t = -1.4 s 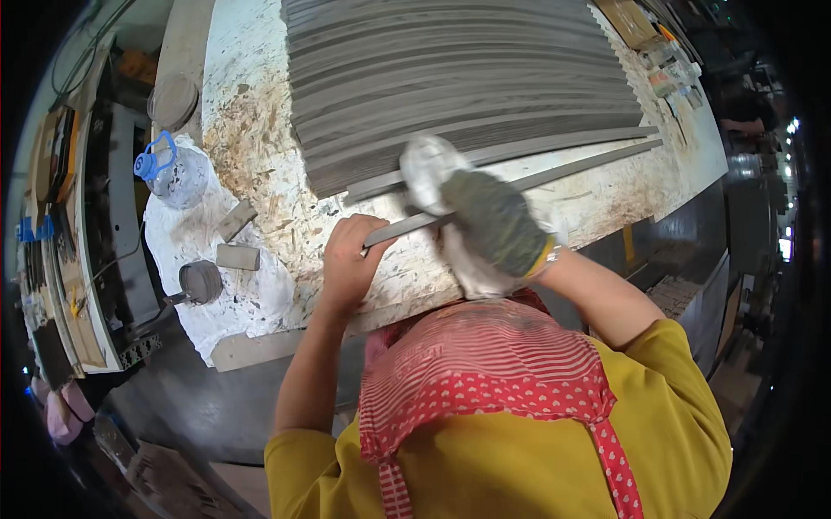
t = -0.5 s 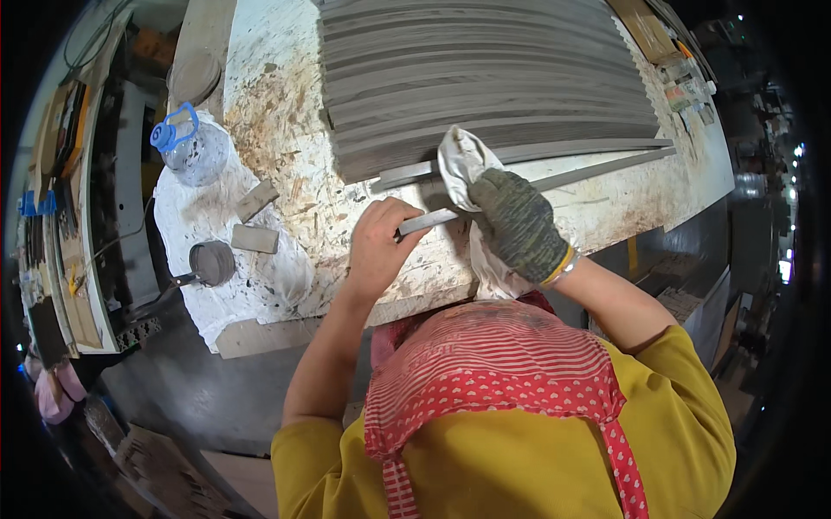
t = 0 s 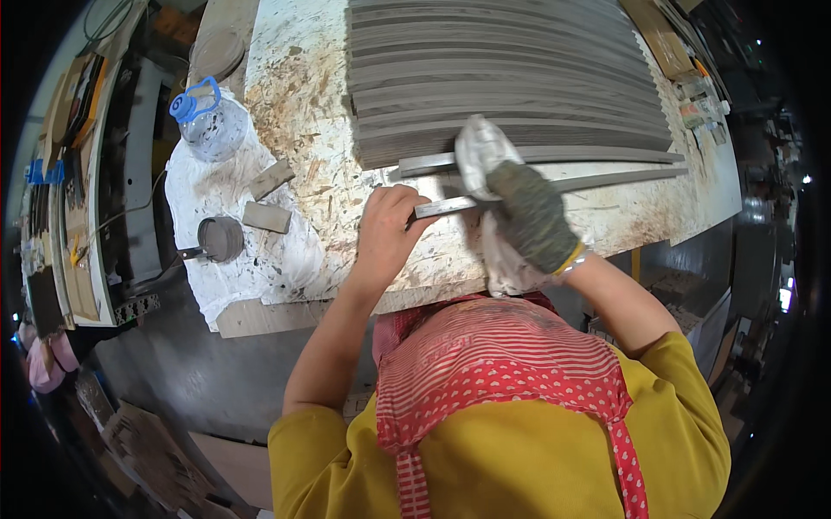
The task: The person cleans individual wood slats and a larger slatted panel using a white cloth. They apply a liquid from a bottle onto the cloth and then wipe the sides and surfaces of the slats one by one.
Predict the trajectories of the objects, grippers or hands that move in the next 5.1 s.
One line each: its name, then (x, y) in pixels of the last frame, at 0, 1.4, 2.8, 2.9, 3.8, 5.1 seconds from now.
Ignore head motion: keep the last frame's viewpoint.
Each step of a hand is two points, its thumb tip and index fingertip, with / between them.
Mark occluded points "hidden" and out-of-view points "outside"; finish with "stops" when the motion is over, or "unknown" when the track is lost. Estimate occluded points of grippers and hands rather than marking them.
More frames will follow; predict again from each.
stained white cloth: (496, 208) (476, 228) (471, 227) (466, 228) (435, 229) (564, 208)
long gray wood slat: (561, 186) (554, 179) (553, 178) (551, 175) (543, 181) (560, 187)
left hand: (430, 220)/(424, 204) (420, 214)/(416, 199) (411, 214)/(412, 190) (409, 209)/(409, 185) (417, 206)/(416, 191) (425, 217)/(420, 204)
right hand: (493, 207)/(487, 183) (463, 201)/(458, 175) (439, 203)/(419, 184) (433, 204)/(416, 183) (415, 222)/(413, 209) (554, 191)/(562, 180)

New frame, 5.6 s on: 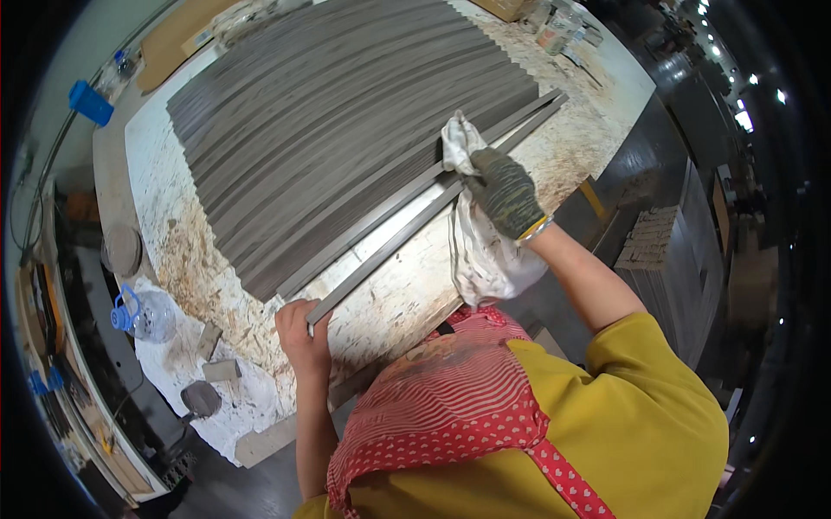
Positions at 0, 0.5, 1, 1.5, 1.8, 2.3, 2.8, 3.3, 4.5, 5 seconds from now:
stained white cloth: (480, 227) (538, 183) (557, 147) (498, 186) (448, 232) (404, 273) (417, 261) (492, 184) (563, 207) (554, 211)
long gray wood slat: (439, 204) (431, 197) (447, 182) (439, 218) (424, 227) (430, 201) (445, 195) (432, 216) (436, 210) (440, 211)
left hand: (326, 315)/(315, 307) (312, 319)/(300, 308) (451, 222)/(438, 198) (496, 176)/(485, 160) (509, 171)/(489, 155) (515, 168)/(498, 153) (512, 174)/(498, 159) (506, 171)/(496, 156) (312, 311)/(306, 306) (310, 320)/(300, 310)
right hand: (462, 192)/(461, 184) (542, 118)/(544, 103) (561, 110)/(554, 98) (467, 185)/(451, 181) (388, 268)/(376, 270) (332, 298)/(326, 294) (332, 294)/(332, 285) (467, 187)/(447, 181) (555, 177)/(552, 164) (550, 180)/(551, 168)

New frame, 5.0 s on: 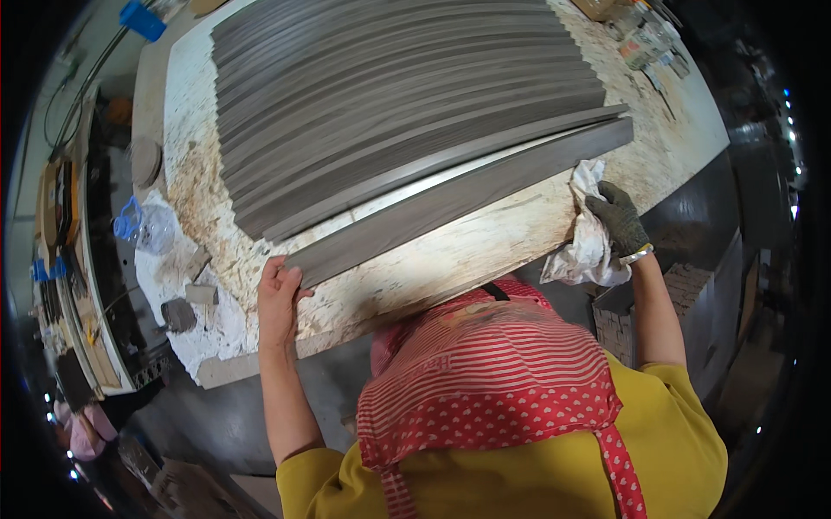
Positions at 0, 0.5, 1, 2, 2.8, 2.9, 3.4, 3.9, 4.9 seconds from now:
stained white cloth: (584, 234) (577, 234) (579, 236) (546, 209) (508, 218) (511, 215) (537, 202) (490, 228) (555, 198)
long gray wood slat: (461, 196) (480, 189) (496, 192) (499, 196) (487, 204) (486, 204) (482, 201) stops
left hand: (296, 270)/(290, 257) (290, 280)/(281, 264) (325, 279)/(317, 255) (427, 239)/(428, 219) (429, 239)/(432, 220) (430, 239)/(432, 220) (383, 256)/(370, 240) (383, 254)/(368, 248) (332, 277)/(320, 260)
right hand: (590, 200)/(595, 187) (581, 205)/(585, 192) (585, 204)/(587, 194) (526, 190)/(524, 166) (497, 198)/(493, 179) (499, 193)/(496, 177) (506, 187)/(499, 173) (456, 208)/(447, 190) (527, 184)/(520, 162)

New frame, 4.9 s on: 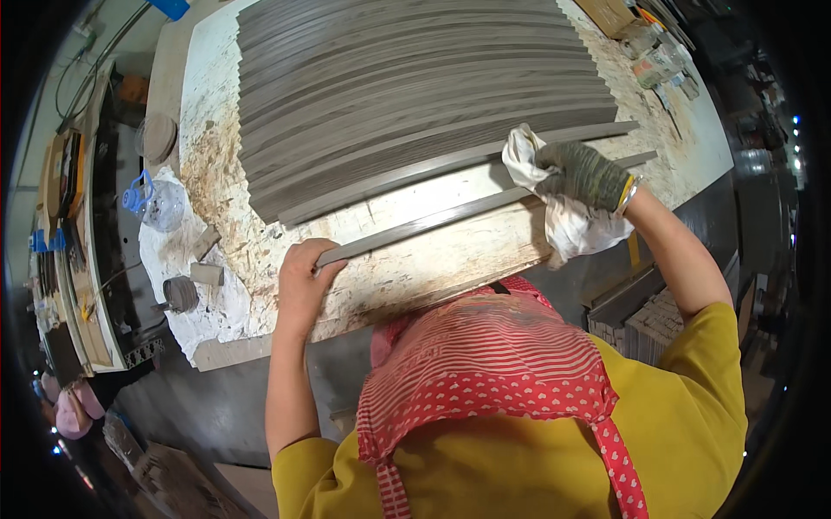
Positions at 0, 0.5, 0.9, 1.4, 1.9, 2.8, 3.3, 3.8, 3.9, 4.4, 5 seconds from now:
stained white cloth: (565, 205) (490, 232) (499, 230) (434, 255) (392, 271) (515, 210) (647, 209) (658, 196) (656, 195) (652, 195) (671, 178)
long gray wood slat: (491, 202) (490, 209) (486, 213) (481, 215) (497, 208) (501, 200) (497, 178) (480, 190) (480, 190) (476, 197) (553, 165)
left hand: (344, 265)/(333, 248) (345, 262)/(337, 253) (347, 261)/(341, 252) (350, 259)/(340, 250) (344, 263)/(337, 250) (399, 256)/(384, 239) (378, 239)/(364, 223) (358, 227)/(347, 221) (359, 226)/(348, 221) (366, 226)/(350, 213) (570, 185)/(569, 168)
right hand: (539, 189)/(534, 169) (443, 223)/(442, 205) (442, 224)/(440, 208) (385, 240)/(385, 220) (350, 250)/(350, 233) (489, 211)/(486, 204) (679, 178)/(674, 175) (680, 163)/(670, 157) (678, 163)/(668, 157) (672, 161)/(662, 154) (700, 165)/(691, 154)

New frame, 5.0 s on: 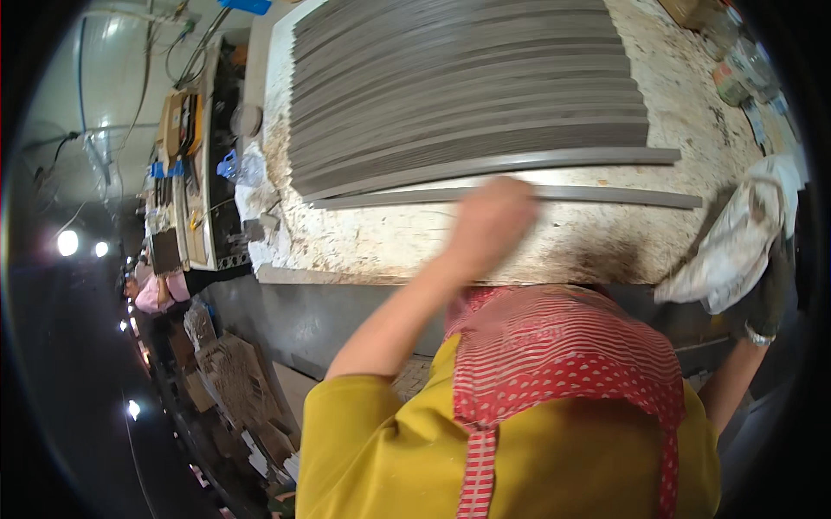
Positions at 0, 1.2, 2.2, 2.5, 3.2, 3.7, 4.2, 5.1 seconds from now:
stained white cloth: (738, 240) (753, 257) (722, 231) (722, 223) (737, 208) (735, 223) (744, 212) (732, 210)
long gray wood slat: (493, 193) (602, 190) stops
clear bottle with green and orange label: (745, 73) (745, 73) (744, 67) (743, 66) (720, 124) (720, 116) (725, 120) (718, 125)
left hand: (533, 216)/(537, 196) (764, 183)/(751, 137) (751, 93)/(722, 28) (754, 93)/(731, 44) (723, 157)/(752, 152) (724, 146)/(749, 149) (729, 145)/(753, 148) (719, 153)/(747, 154)

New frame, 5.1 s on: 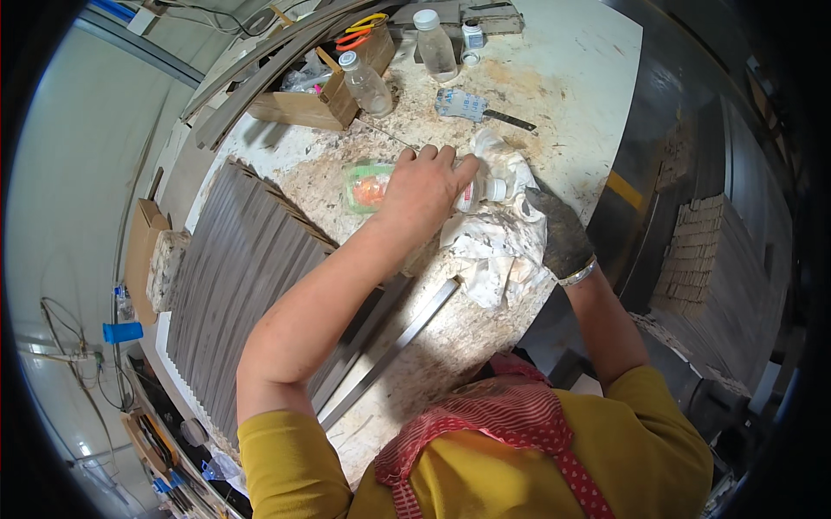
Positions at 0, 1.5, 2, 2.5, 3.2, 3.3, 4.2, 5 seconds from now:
stained white cloth: (499, 223) (413, 347) (370, 357) (413, 310) (403, 321) (331, 388) (352, 381) (317, 413)
long gray wood slat: (335, 415) (343, 406) (329, 423) (328, 422) (318, 428) (318, 432) (313, 440) (300, 453)
clear bottle with green and orange label: (418, 188) (381, 127) stops
left hand: (445, 201)/(464, 164) (327, 430)/(312, 420) (329, 424)/(317, 416) (330, 423)/(318, 417) (322, 437)/(311, 431) (324, 438)/(314, 435) (325, 438)/(316, 436) (304, 463)/(295, 461)
right hand: (535, 190)/(510, 170) (414, 366)/(408, 347) (376, 371)/(368, 367) (407, 334)/(401, 320) (383, 346)/(372, 333) (345, 406)/(329, 391) (343, 404)/(339, 389) (318, 428)/(314, 419)

